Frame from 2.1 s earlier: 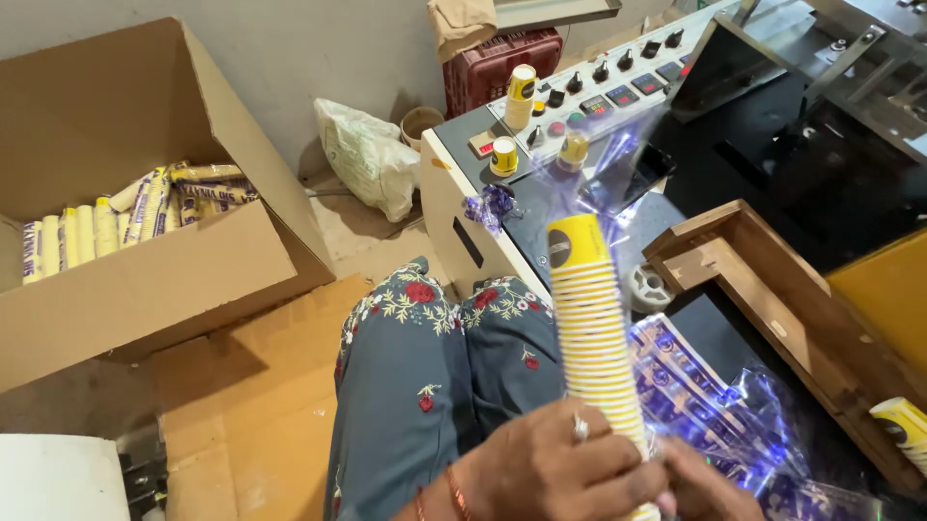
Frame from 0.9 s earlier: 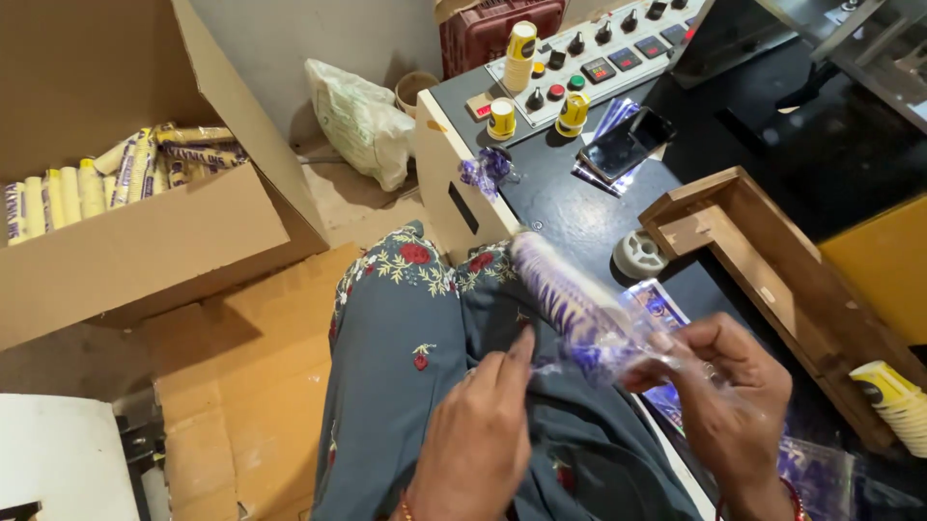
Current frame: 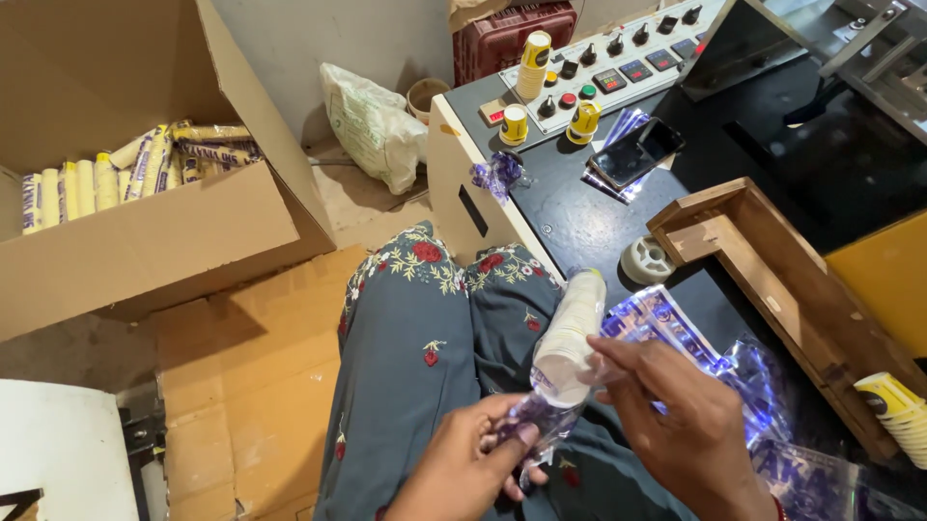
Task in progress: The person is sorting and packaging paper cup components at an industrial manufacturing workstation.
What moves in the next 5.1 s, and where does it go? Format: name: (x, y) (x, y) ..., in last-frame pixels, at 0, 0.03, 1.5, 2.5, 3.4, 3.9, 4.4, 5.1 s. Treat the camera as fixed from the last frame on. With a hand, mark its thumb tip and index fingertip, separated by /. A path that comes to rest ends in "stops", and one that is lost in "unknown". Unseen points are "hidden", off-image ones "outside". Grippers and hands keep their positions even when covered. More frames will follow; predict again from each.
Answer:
sleeved stack of yellow paper cups: (571, 340) (570, 341) (574, 359) (571, 336) (576, 342) (567, 353) (580, 363) (79, 61)
left hand: (529, 435)/(537, 403) (533, 437)/(545, 412) (541, 410)/(538, 366) (522, 375)/(543, 389) (513, 369)/(525, 391) (500, 353)/(511, 367) (554, 451)/(566, 367) (199, 158)/(114, 132)
right hand: (607, 368)/(597, 336) (612, 366)/(601, 333) (561, 372)/(560, 360) (559, 417)/(569, 386) (531, 427)/(537, 398) (546, 416)/(564, 418) (561, 425)/(571, 430) (570, 411)/(575, 387)

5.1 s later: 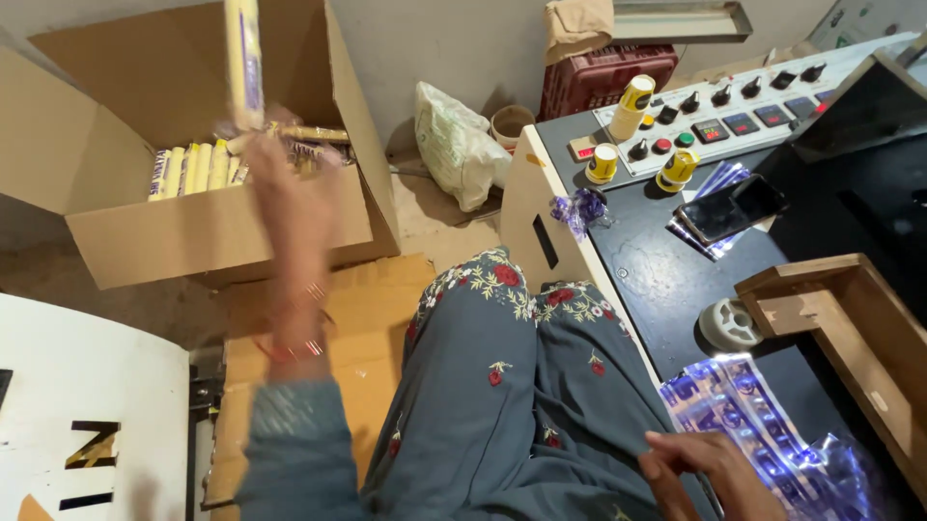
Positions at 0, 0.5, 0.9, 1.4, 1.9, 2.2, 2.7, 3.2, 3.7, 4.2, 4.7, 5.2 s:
sleeved stack of yellow paper cups: (245, 61) (293, 157) stops
short stack of yellow paper cups: outside outside outside outside outside outside outside (918, 420) (851, 310) stops
clear plastic sleeve with purple print: hidden hidden hidden hidden hidden hidden hidden hidden outside (909, 441) (878, 377) (752, 346)
left hand: (330, 156)/(271, 125) (477, 356)/(464, 302) (435, 371)/(423, 365) (484, 369)/(479, 361) (476, 363)/(463, 355) (457, 356)/(450, 344) (501, 365)/(501, 342) (512, 377)/(514, 352) (515, 371)/(510, 341) (636, 374)/(643, 343) (666, 398)/(664, 349) (666, 359)/(674, 355)
right hand: (641, 461)/(650, 438) (524, 417)/(527, 382) (503, 372)/(504, 351) (550, 472)/(543, 436) (572, 492)/(572, 432) (577, 468)/(581, 422) (903, 493)/outside (892, 499)/outside (851, 451)/(888, 432) outside outside (852, 363)/(864, 345)

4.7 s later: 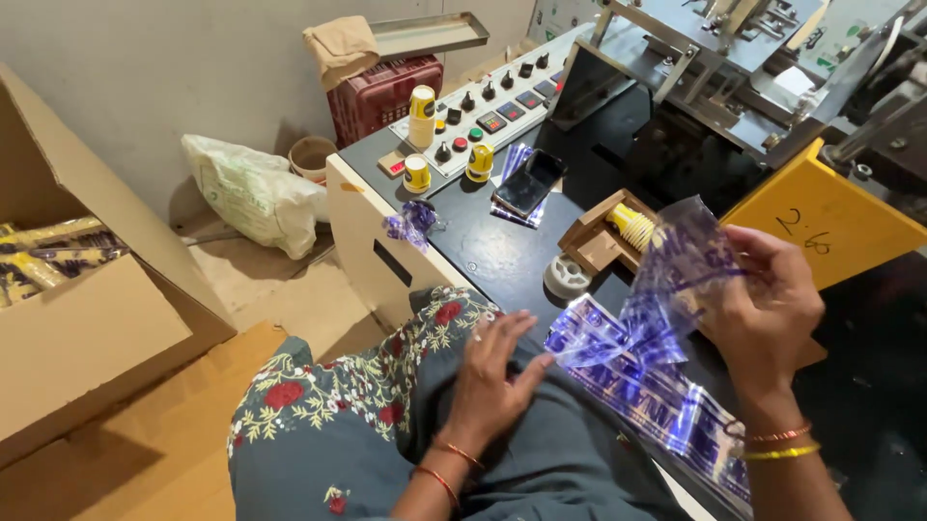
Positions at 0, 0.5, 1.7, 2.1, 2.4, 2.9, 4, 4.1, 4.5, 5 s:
clear plastic sleeve with purple print: (675, 278) (592, 291) (388, 298) (324, 330) (336, 331) (379, 321) (381, 339) stops
left hand: (548, 362)/(531, 320) (535, 327)/(540, 320) (351, 315)/(348, 304) (239, 332)/(232, 327) (146, 375)/(145, 370) (251, 342)/(250, 341) (377, 332)/(383, 338) (385, 337)/(388, 344) (371, 348)/(378, 352) (392, 355)/(386, 377)
right hand: (727, 263)/(729, 236) (657, 275)/(660, 259) (473, 285)/(481, 288) (452, 317)/(458, 320) (483, 293)/(475, 291) (503, 282)/(499, 289) (400, 339)/(397, 311) (395, 339)/(396, 309) (395, 340)/(393, 319) (407, 327)/(405, 323)

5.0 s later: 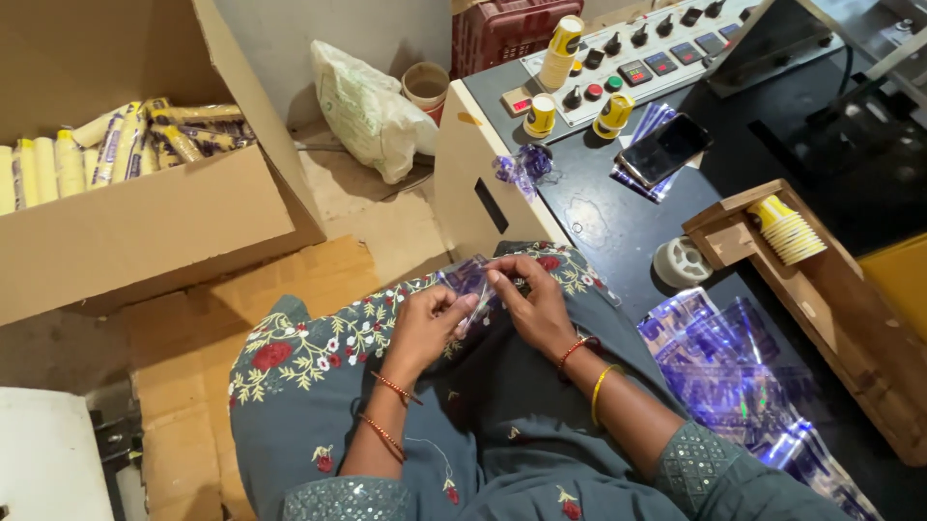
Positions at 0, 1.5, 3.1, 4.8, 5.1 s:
clear plastic sleeve with purple print: (468, 285) (452, 276) (454, 289) (451, 247) (478, 260)
left hand: (472, 298)/(462, 317) (482, 290)/(481, 277) (443, 247)/(451, 249) (449, 245)/(455, 248) (467, 241)/(474, 247)
right hand: (494, 275)/(492, 269) (494, 289)/(498, 294) outside unknown

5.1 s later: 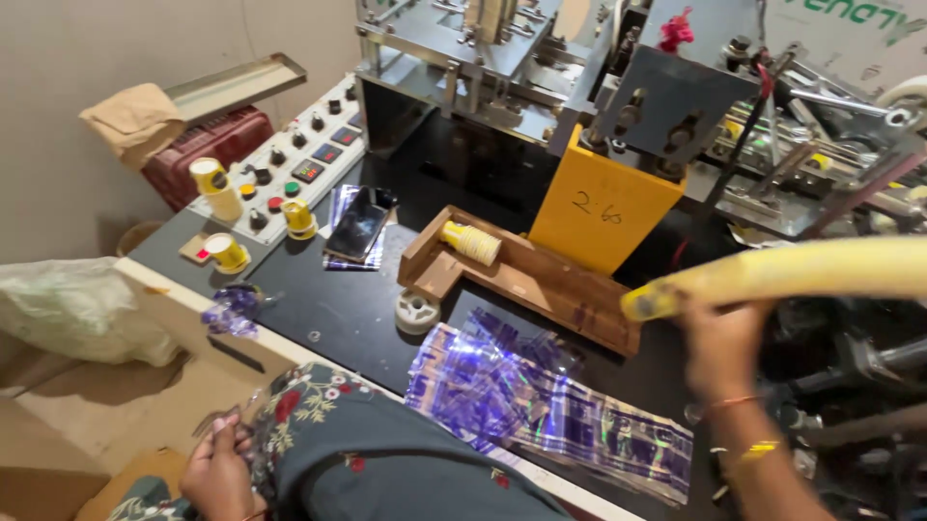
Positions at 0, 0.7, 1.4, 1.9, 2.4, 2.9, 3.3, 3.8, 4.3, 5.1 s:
clear plastic sleeve with purple print: (249, 427) (257, 427) (255, 426) (254, 428) (250, 434) (234, 452) (205, 465) (156, 487) (57, 449) outside
long stack of yellow paper cups: (789, 272) (539, 265) (534, 265) (531, 267) (531, 273) (503, 284) (473, 294) outside outside outside
left hand: (223, 419)/(237, 417) (215, 424)/(232, 418) (217, 423)/(232, 420) (215, 423)/(229, 420) (207, 428)/(224, 425) (196, 445)/(215, 441) (168, 450)/(182, 440) (127, 451)/(150, 442) (134, 470)/(113, 448) outside
right hand: (681, 289)/(733, 271) (621, 313)/(618, 302) (623, 303)/(623, 292) (588, 314)/(604, 289) (577, 319)/(583, 278) (533, 264)/(499, 268) (462, 242)/(428, 250) outside/(172, 453) outside/(196, 425) outside

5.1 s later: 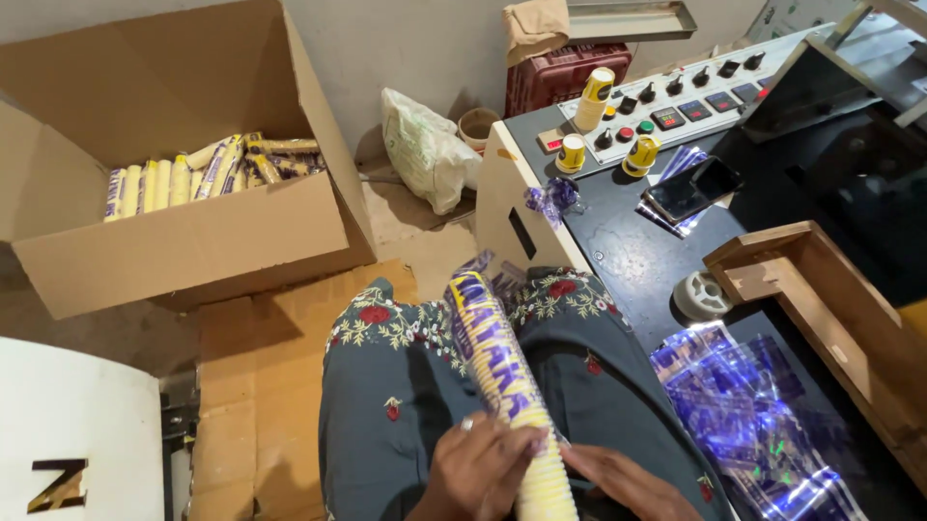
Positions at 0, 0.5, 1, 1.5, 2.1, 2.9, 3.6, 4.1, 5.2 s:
clear plastic sleeve with purple print: (492, 355) (505, 315) (508, 366) (559, 410) (548, 387) (531, 412) (525, 451) (620, 444) hidden
long stack of yellow paper cups: (510, 394) (516, 335) (514, 381) (544, 411) (589, 449) (552, 426) (525, 490) (605, 493) hidden
left hand: (536, 449)/(534, 427) (567, 382)/(563, 376) (611, 467)/(606, 445) (564, 439)/(537, 347) (517, 427)/(530, 400) (565, 439)/(546, 409) (528, 441)/(525, 432) outside/(583, 467) (531, 350)/(523, 335)
right hand: (592, 500)/(568, 448) (572, 406)/(579, 333) (540, 429)/(534, 387) (574, 438)/(577, 440) (633, 319)/(613, 292) (578, 397)/(589, 395) (559, 435)/(553, 405) (691, 372)/(712, 350) (916, 465)/outside

